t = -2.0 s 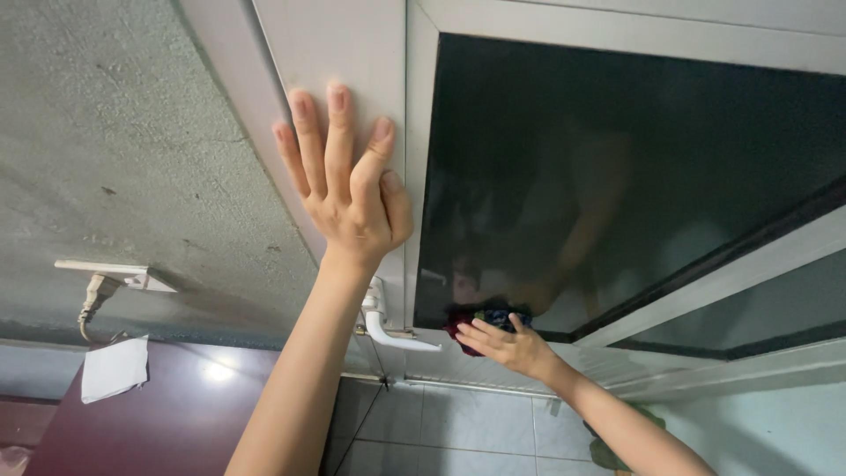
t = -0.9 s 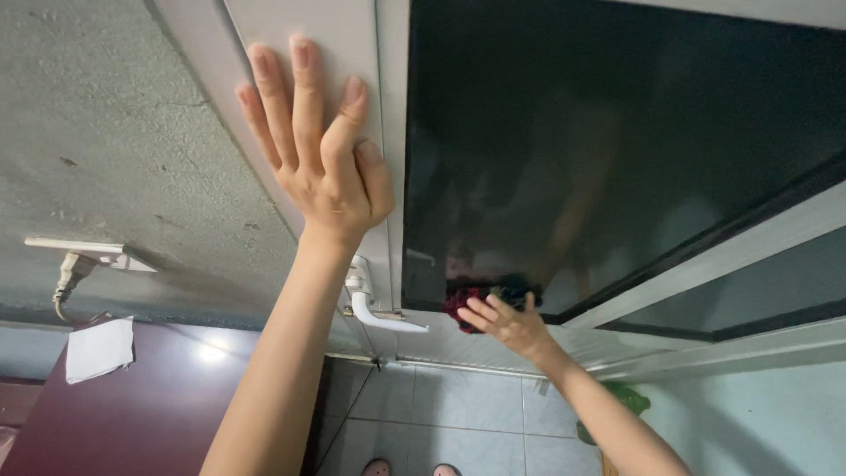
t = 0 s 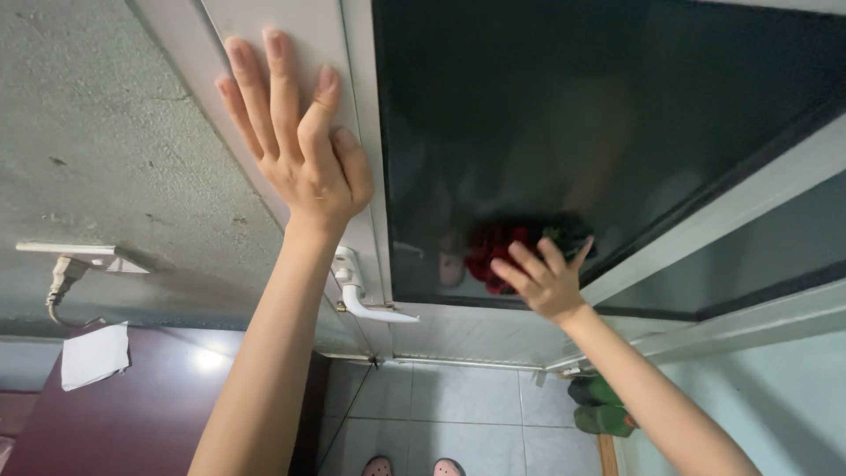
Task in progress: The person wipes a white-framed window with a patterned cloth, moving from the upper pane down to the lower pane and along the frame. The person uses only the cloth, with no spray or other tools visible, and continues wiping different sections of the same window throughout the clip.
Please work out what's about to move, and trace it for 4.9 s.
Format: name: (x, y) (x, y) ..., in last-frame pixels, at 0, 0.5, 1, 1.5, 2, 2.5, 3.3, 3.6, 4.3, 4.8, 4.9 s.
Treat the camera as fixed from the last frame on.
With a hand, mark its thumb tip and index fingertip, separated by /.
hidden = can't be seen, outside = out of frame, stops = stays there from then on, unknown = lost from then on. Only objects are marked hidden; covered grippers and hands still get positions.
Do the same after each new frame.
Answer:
red and dark patterned cloth: (526, 257) (494, 305) (564, 241) (515, 299) (547, 259) (536, 293) (457, 303) (426, 300) (527, 307) (434, 293) (426, 293)
left hand: (330, 123)/(336, 76) (322, 123)/(334, 81) (326, 122)/(334, 79) (317, 127)/(328, 87) (318, 119)/(328, 87) (305, 125)/(316, 86) (320, 131)/(327, 90) (329, 132)/(335, 89) (321, 134)/(325, 91) (340, 139)/(343, 88) (339, 138)/(344, 89)
right hand: (507, 273)/(496, 264) (518, 305)/(471, 313) (537, 270)/(534, 245) (519, 312)/(494, 307) (523, 276)/(518, 264) (526, 305)/(510, 300) (458, 314)/(427, 309) (418, 318)/(393, 312) (538, 316)/(502, 317) (431, 305)/(399, 305) (417, 307)/(390, 304)

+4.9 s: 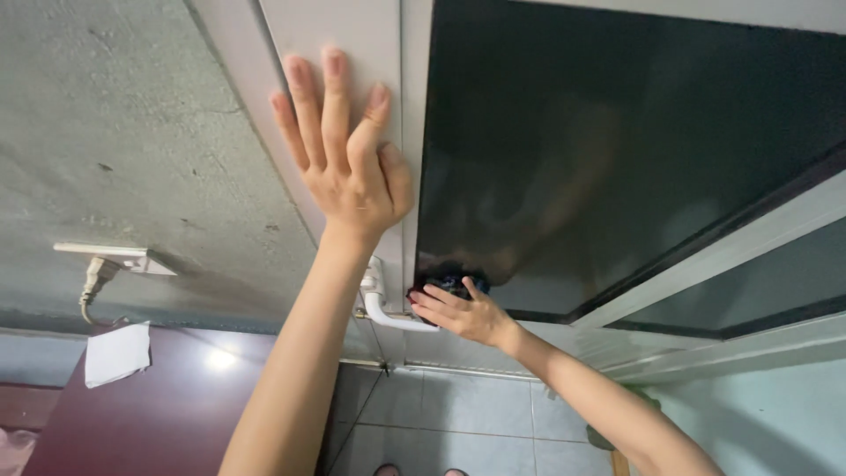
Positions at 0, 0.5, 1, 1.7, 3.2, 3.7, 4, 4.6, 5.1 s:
red and dark patterned cloth: (447, 295) (525, 297) (531, 296) (523, 291) (583, 283) (465, 261) (505, 260) (566, 261) (519, 254)
left hand: (378, 139)/(386, 91) (376, 140)/(385, 92) (383, 142)/(391, 90) (393, 141)/(398, 91) (363, 138)/(373, 90) (389, 146)/(400, 103) (384, 145)/(394, 102) (385, 150)/(389, 110) (404, 161)/(409, 111)
right hand: (437, 309)/(410, 305) (537, 303)/(499, 310) (540, 306)/(503, 306) (528, 292)/(493, 300) (565, 286)/(551, 285) (458, 268)/(426, 265) (501, 275)/(476, 272) (541, 269)/(530, 264) (506, 273)/(483, 262)

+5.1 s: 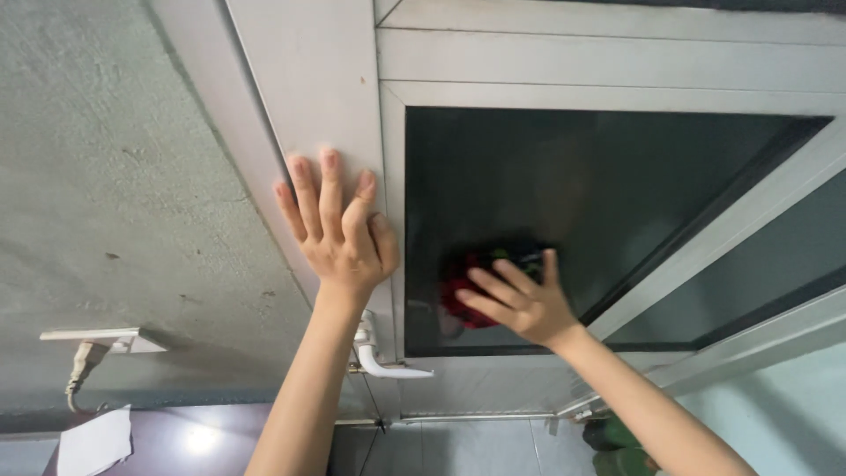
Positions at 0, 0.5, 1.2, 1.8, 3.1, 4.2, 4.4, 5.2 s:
red and dark patterned cloth: (494, 284) (585, 282) (506, 266) (547, 256) (470, 228) (495, 206) (632, 191) (479, 196)
left hand: (374, 212)/(373, 170) (370, 210)/(367, 167) (371, 214)/(370, 168) (373, 212)/(372, 168) (381, 218)/(379, 173) (384, 226)/(380, 181) (377, 224)/(379, 183) (342, 258)/(352, 194)
right hand: (485, 303)/(461, 296) (568, 307)/(551, 283) (495, 308)/(474, 264) (520, 282)/(533, 243) (467, 258)/(437, 216) (464, 236)/(456, 196) (597, 217)/(640, 171) (479, 220)/(445, 189)

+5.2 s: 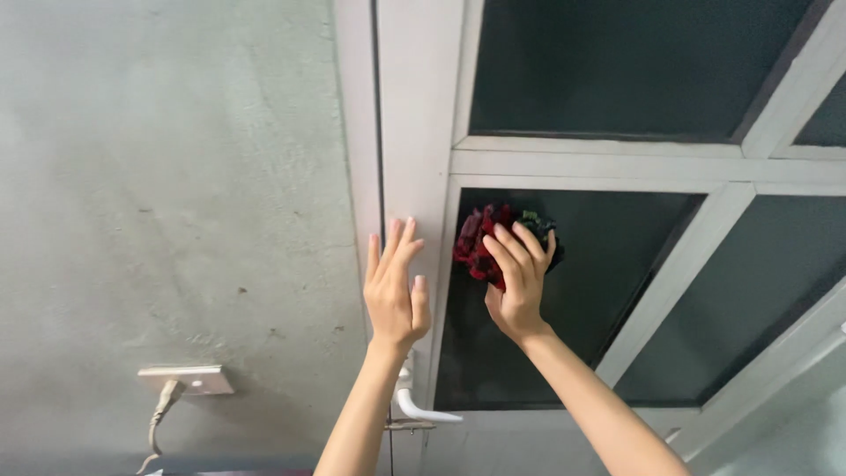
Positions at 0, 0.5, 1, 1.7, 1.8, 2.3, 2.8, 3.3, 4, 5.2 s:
red and dark patterned cloth: (502, 243) (426, 204) (433, 184) (434, 268) (443, 222) (436, 340) (439, 288) (435, 305) (439, 314) (426, 317)
left hand: (420, 278)/(425, 240) (353, 273)/(343, 225) (355, 268)/(345, 223) (366, 269)/(348, 227) (368, 269)/(350, 225) (377, 272)/(357, 231) (379, 268)/(352, 230) (399, 266)/(352, 230) (398, 266)/(352, 230) (366, 272)/(346, 232)
right hand: (503, 261)/(481, 238) (416, 229)/(393, 196) (425, 206)/(400, 170) (430, 285)/(407, 265) (440, 240)/(413, 212) (430, 361)/(411, 343) (439, 310)/(416, 284) (437, 319)/(411, 301) (438, 335)/(416, 311) (427, 329)/(395, 319)

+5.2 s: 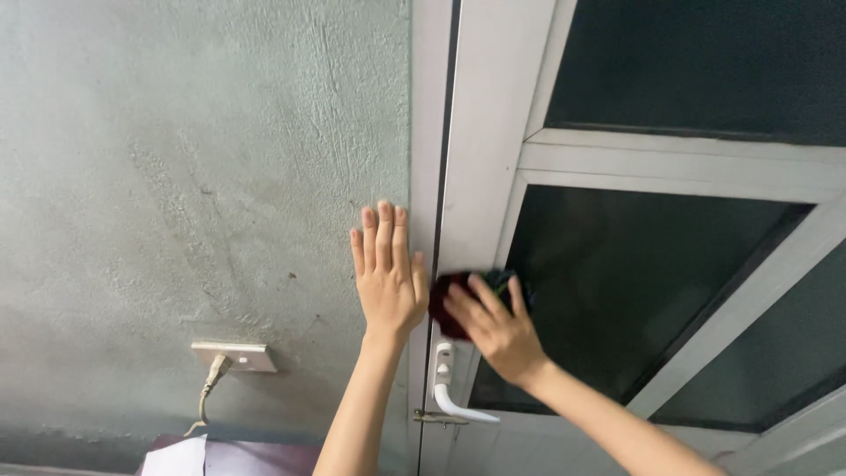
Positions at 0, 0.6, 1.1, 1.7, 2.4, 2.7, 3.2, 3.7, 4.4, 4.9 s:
red and dark patterned cloth: (476, 303) (506, 183) (575, 195) (755, 215) (745, 221) (733, 223) (661, 209) (751, 220) (760, 222) (771, 277)
left hand: (419, 252)/(402, 210) (433, 247)/(410, 201) (523, 213)/(527, 157) (543, 201)/(549, 148) (550, 206)/(554, 152) (551, 208)/(553, 149) (558, 211)/(546, 150) (556, 212)/(543, 153) (551, 212)/(537, 152) (554, 197)/(536, 142)
right hand: (476, 314)/(445, 301) (504, 203)/(479, 166) (532, 239)/(562, 172) (721, 227)/(780, 193) (712, 250)/(747, 201) (688, 241)/(732, 200) (647, 250)/(656, 195) (725, 243)/(757, 203) (749, 257)/(770, 206) (764, 298)/(795, 270)

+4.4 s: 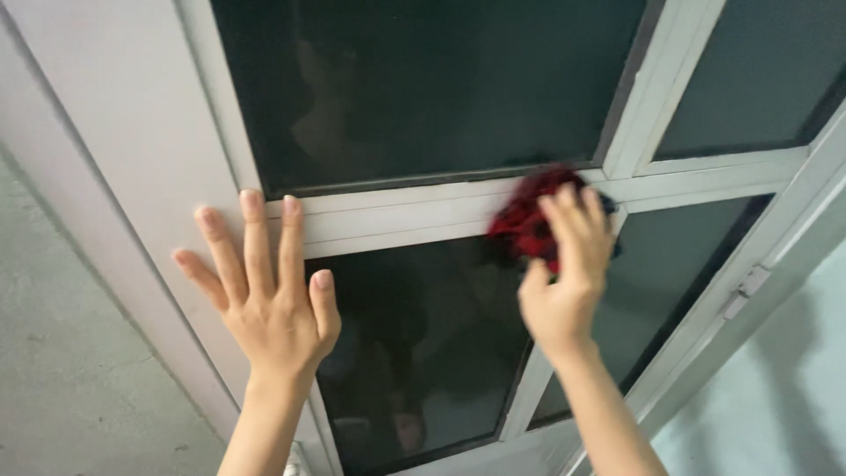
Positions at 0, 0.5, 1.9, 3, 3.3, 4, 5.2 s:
red and dark patterned cloth: (549, 219) (579, 268) (592, 228) (563, 308) (570, 279) (564, 331) (551, 318)
left hand: (324, 271)/(290, 201) (320, 253)/(282, 189) (410, 311)/(398, 265) (406, 309)/(397, 262) (404, 312)/(396, 263) (406, 312)/(389, 267) (437, 396)/(438, 393)
right hand: (553, 255)/(548, 203) (581, 290)/(595, 256) (588, 231)/(600, 200) (560, 318)/(568, 299) (565, 288)/(585, 267) (554, 350)/(564, 323) (543, 339)/(545, 320)

